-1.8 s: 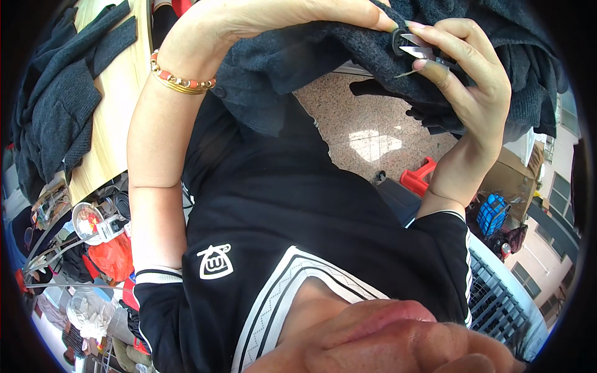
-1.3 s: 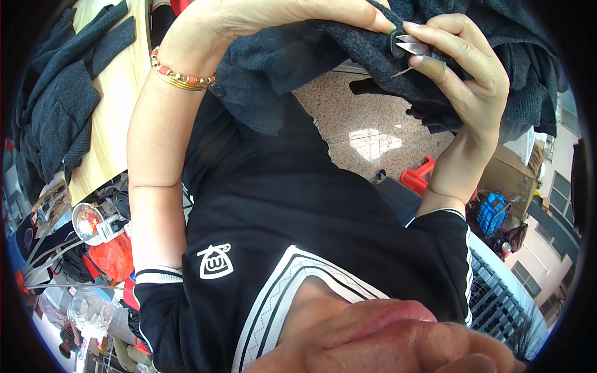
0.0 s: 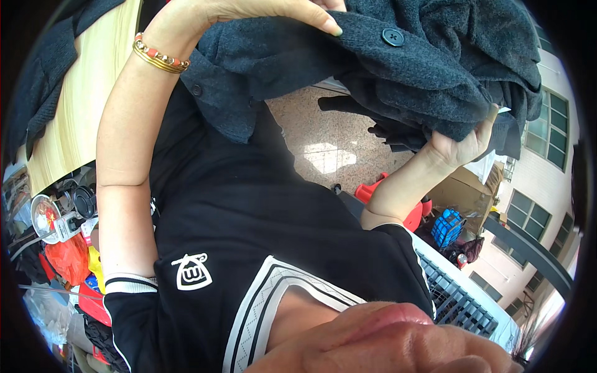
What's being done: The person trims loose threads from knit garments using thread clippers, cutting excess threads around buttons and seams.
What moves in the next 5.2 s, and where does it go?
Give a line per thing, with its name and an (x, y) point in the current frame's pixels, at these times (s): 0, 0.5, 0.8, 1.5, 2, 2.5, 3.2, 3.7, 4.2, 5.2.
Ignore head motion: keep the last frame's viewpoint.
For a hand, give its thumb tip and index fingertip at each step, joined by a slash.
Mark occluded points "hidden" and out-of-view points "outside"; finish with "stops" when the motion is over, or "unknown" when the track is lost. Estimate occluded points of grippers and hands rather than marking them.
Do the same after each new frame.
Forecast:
metal thread clippers: (487, 101) (490, 109) (459, 100) (418, 78) (428, 77) (501, 114) (498, 113) (489, 122) (516, 73) hidden
dark grey buttoned knit cardigan: (406, 70) (410, 72) (394, 68) (377, 79) (377, 76) (420, 75) (412, 64) (364, 45) (370, 24) outside
left hand: (332, 31)/(334, 27) (346, 25)/(343, 21) (372, 42)/(372, 45) (383, 58)/(386, 58) (402, 63)/(403, 62) (354, 25)/(360, 13) outside outside outside outside
right hand: (492, 114)/(487, 98) (491, 118)/(485, 101) (447, 91)/(461, 83) (404, 87)/(417, 55) (412, 78)/(424, 54) (501, 126)/(494, 98) (501, 122)/(491, 91) (480, 101)/(476, 95) (505, 59)/(501, 64) unknown

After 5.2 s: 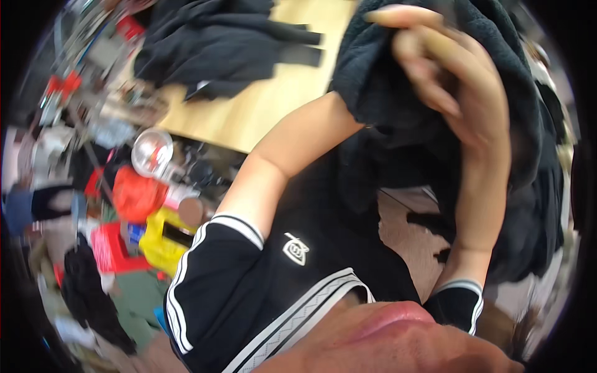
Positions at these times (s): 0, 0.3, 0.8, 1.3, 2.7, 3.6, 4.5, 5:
metal thread clippers: (525, 116) (506, 79) (544, 198) (544, 245) (533, 239) (476, 191) (427, 172) (381, 164)
dark grey buttoned knit cardigan: (410, 103) (308, 72) (256, 65) (256, 65) (256, 65) hidden hidden hidden
dark grey buttoned knit cardigan: hidden hidden hidden (501, 206) (471, 156) (363, 171) (296, 152) (298, 153)
left hand: (409, 109)/(411, 69) (211, 30)/(205, 12) (230, 12)/(228, 2) (327, 29)/(323, 16) (319, 15)/outside (341, 64)/(341, 45) (190, 53)/(189, 47) (193, 91)/(194, 86)
right hand: (422, 24)/(376, 16) (488, 75)/(461, 46) (476, 133)/(470, 119) (539, 233)/(535, 240) (538, 222)/(541, 202) (465, 174)/(462, 163) (412, 163)/(414, 150) (372, 167)/(368, 156)

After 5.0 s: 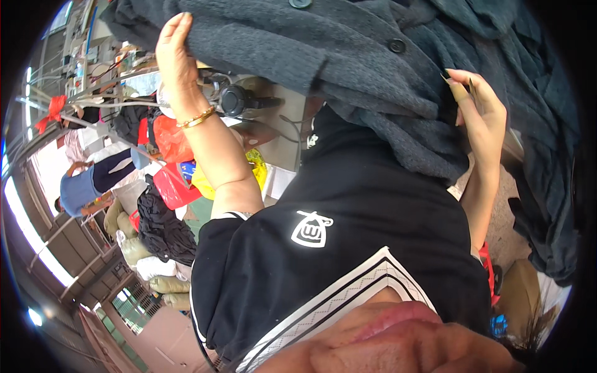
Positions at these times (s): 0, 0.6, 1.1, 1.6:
metal thread clippers: (469, 88) (451, 84) (513, 46) outside
dark grey buttoned knit cardigan: (345, 61) (334, 43) (318, 23) (316, 22)
left hand: (184, 18)/(185, 13) (193, 23)/(189, 18) (176, 34)/(168, 21) (188, 43)/(194, 25)
right hand: (456, 88)/(450, 71) (436, 77)/(436, 69) (492, 35)/(484, 28) outside

